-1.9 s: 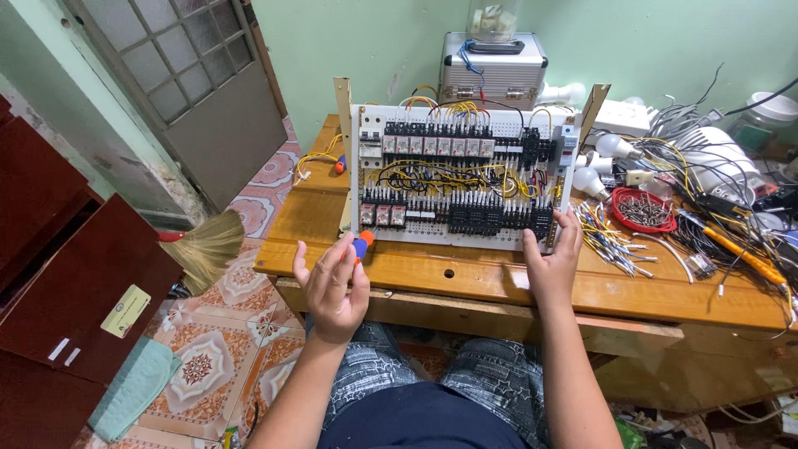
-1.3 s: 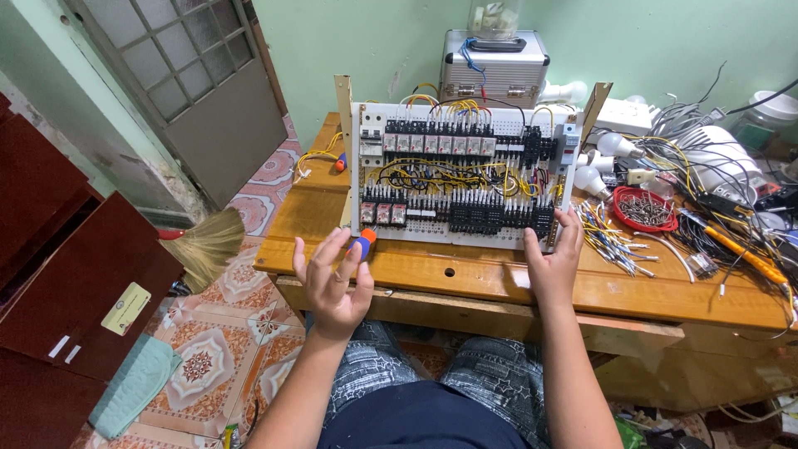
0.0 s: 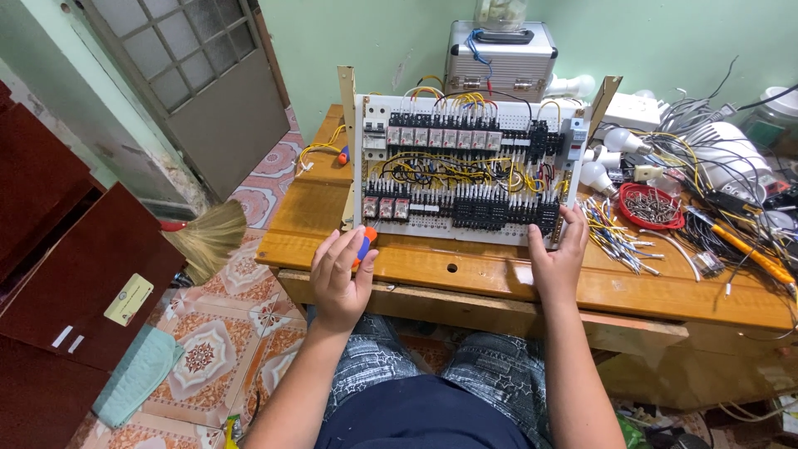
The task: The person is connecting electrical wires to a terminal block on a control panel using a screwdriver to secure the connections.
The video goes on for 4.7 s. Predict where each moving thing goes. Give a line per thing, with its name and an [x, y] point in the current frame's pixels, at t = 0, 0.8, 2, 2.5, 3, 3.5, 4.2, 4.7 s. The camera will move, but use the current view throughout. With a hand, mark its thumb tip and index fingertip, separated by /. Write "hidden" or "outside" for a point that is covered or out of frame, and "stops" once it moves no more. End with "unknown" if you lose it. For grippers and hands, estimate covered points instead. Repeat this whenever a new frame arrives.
left hand: [374, 253]/[361, 233] [371, 253]/[361, 231] [376, 262]/[374, 242] [374, 260]/[367, 241] [372, 256]/[361, 242] [372, 257]/[364, 242] stops

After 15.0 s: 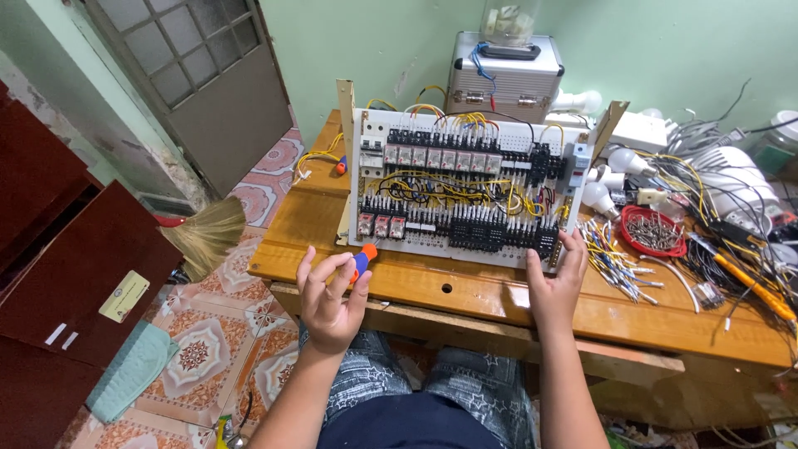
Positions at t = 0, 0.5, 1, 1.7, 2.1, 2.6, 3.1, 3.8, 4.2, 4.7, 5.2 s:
left hand: [367, 273]/[355, 262] [362, 272]/[355, 256] [370, 278]/[360, 254] [371, 274]/[363, 258] [365, 275]/[364, 258] [372, 279]/[360, 269] [380, 277]/[370, 261] [383, 280]/[382, 264] [372, 280]/[368, 262] [369, 280]/[366, 264] [375, 281]/[376, 270]

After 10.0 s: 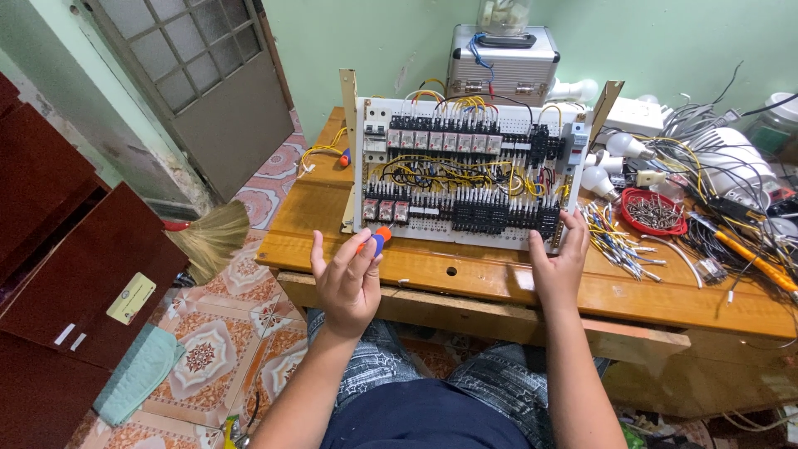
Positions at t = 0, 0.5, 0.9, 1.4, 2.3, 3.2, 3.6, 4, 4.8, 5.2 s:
left hand: [380, 257]/[377, 241] [389, 264]/[399, 256] [386, 258]/[385, 244] [391, 259]/[390, 244] [387, 254]/[389, 235] [388, 254]/[388, 240] [387, 256]/[392, 241] [396, 261]/[396, 248] [388, 259]/[383, 241] [386, 262]/[385, 241]

